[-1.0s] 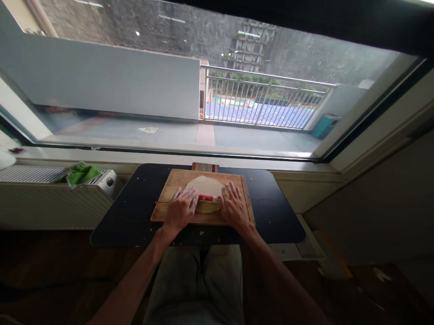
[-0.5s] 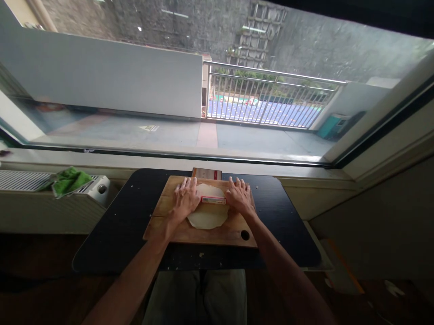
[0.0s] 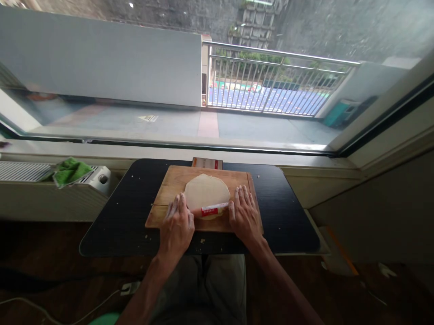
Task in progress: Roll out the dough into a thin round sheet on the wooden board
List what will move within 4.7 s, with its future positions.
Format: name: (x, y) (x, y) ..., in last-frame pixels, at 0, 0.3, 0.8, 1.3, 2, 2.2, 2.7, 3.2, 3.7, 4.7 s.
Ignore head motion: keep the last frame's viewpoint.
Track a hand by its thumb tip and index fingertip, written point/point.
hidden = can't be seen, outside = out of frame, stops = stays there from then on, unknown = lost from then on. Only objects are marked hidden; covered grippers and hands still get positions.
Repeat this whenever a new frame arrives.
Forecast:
left hand: (187, 208)/(184, 192) (190, 192)/(188, 175) (195, 190)/(193, 177) (196, 191)/(194, 178) (194, 211)/(188, 193) (196, 202)/(190, 186) (197, 195)/(192, 181) (196, 203)/(190, 188) (192, 200)/(186, 188) (192, 195)/(191, 185)
right hand: (232, 201)/(235, 188) (229, 194)/(230, 181) (229, 196)/(231, 178) (228, 197)/(232, 183) (229, 212)/(233, 195) (229, 205)/(232, 191) (228, 200)/(232, 186) (226, 204)/(231, 191) (218, 200)/(223, 182) (216, 196)/(219, 176)

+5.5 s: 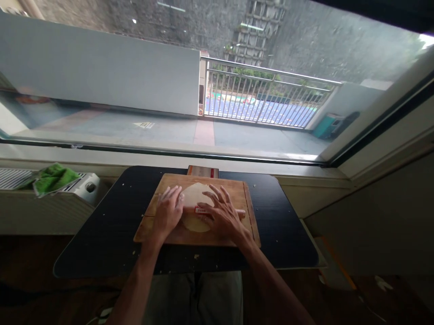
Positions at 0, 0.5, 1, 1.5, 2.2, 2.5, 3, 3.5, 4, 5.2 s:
wooden rolling pin with red label: (202, 211) (224, 179) (222, 185) (223, 186) (222, 187) (220, 186) (216, 184) stops
left hand: (180, 194)/(182, 189) (189, 166)/(191, 171) (195, 181)/(199, 183) (196, 184)/(200, 186) (199, 184)/(199, 185) (198, 183)/(200, 185) (195, 183)/(198, 185) (198, 184)/(201, 186) (198, 183)/(200, 184) (200, 184)/(203, 187)
right hand: (201, 213)/(197, 203) (220, 181)/(218, 176) (212, 187)/(210, 180) (211, 186)/(212, 180) (210, 185)/(213, 180) (208, 186)/(212, 181) (204, 186)/(207, 177) (203, 184)/(205, 176) (206, 186)/(205, 177) (206, 186)/(206, 178)

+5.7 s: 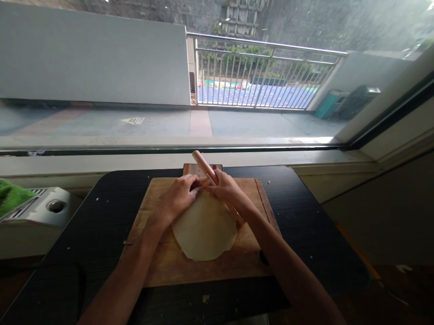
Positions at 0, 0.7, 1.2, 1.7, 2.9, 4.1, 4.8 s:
wooden rolling pin with red label: (218, 188) (218, 188) (219, 188) (226, 180) (207, 182) (230, 166) (229, 174)
left hand: (198, 186)/(201, 188) (192, 188)/(193, 192) (190, 189)/(187, 192) (178, 169)/(179, 172) (185, 167)/(185, 159) (181, 170)/(182, 165) (196, 191)/(203, 191)
right hand: (207, 187)/(207, 178) (210, 190)/(212, 183) (209, 189)/(209, 182) (213, 185)/(215, 182) (219, 161)/(220, 156) (231, 173)/(231, 170) (220, 181)/(227, 179)

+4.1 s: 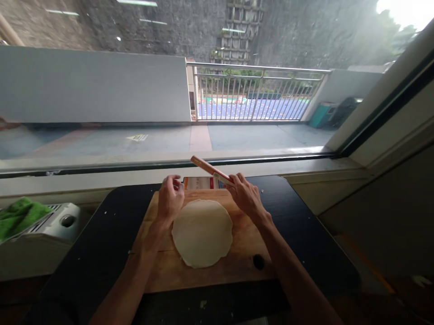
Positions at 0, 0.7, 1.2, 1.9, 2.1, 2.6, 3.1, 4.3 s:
wooden rolling pin with red label: (224, 179) (222, 186) (221, 191) (216, 193) stops
left hand: (181, 184)/(181, 180) (194, 203)/(200, 203) (198, 203)/(199, 204) (193, 204)/(195, 205) (194, 203)/(195, 205) (194, 202)/(199, 204) (197, 201)/(198, 205) (195, 198)/(197, 201)
right hand: (225, 185)/(225, 182) (215, 193)/(221, 191) (214, 200)/(218, 195) (212, 206)/(212, 197) stops

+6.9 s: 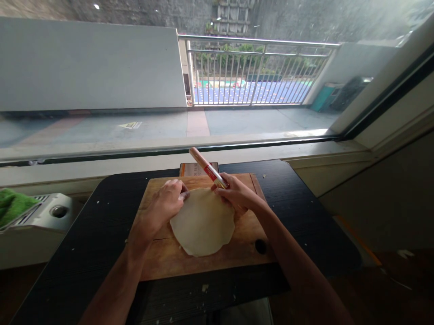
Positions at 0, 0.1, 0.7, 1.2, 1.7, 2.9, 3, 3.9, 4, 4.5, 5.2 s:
wooden rolling pin with red label: (217, 179) (217, 179) (217, 178) (217, 179) (217, 178) (219, 176) (219, 176) (196, 195) (199, 194) (201, 190) (203, 187)
left hand: (184, 192)/(185, 194) (182, 193)/(184, 194) (184, 191)/(182, 195) (188, 190)/(183, 196) (188, 190)/(188, 193) (184, 198)/(177, 200) (184, 196)/(177, 199) (183, 171)/(186, 163) (183, 168)/(186, 160) (184, 170)/(186, 159) (183, 166)/(183, 150)
right hand: (214, 192)/(214, 185) (215, 192)/(214, 184) (214, 192)/(213, 185) (214, 192)/(213, 184) (214, 192)/(214, 185) (213, 187)/(217, 182) (213, 186)/(216, 182) (206, 193)/(203, 179) (210, 186)/(207, 172) (214, 183)/(211, 168) (217, 169)/(216, 154)

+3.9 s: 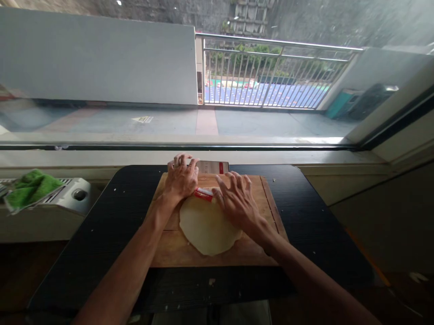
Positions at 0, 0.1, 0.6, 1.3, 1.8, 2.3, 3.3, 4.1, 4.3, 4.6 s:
wooden rolling pin with red label: (207, 194) (209, 193) (211, 190) (213, 187) (207, 196) (216, 194) (216, 210) (217, 201) (220, 200) (222, 199)
left hand: (196, 170)/(198, 161) (196, 166)/(198, 159) (196, 169)/(198, 158) (195, 164)/(196, 149) (188, 180)/(187, 164) (207, 164)/(210, 150) (250, 167)/(241, 152) (218, 196)/(208, 179) (214, 192)/(205, 177) (213, 191)/(205, 176)
right hand: (217, 193)/(214, 179) (221, 186)/(219, 173) (225, 183)/(222, 169) (229, 170)/(228, 155) (219, 194)/(224, 178) (226, 198)/(230, 180) (272, 181)/(259, 172) (234, 177)/(228, 163) (241, 181)/(236, 168) (242, 182)/(237, 168)

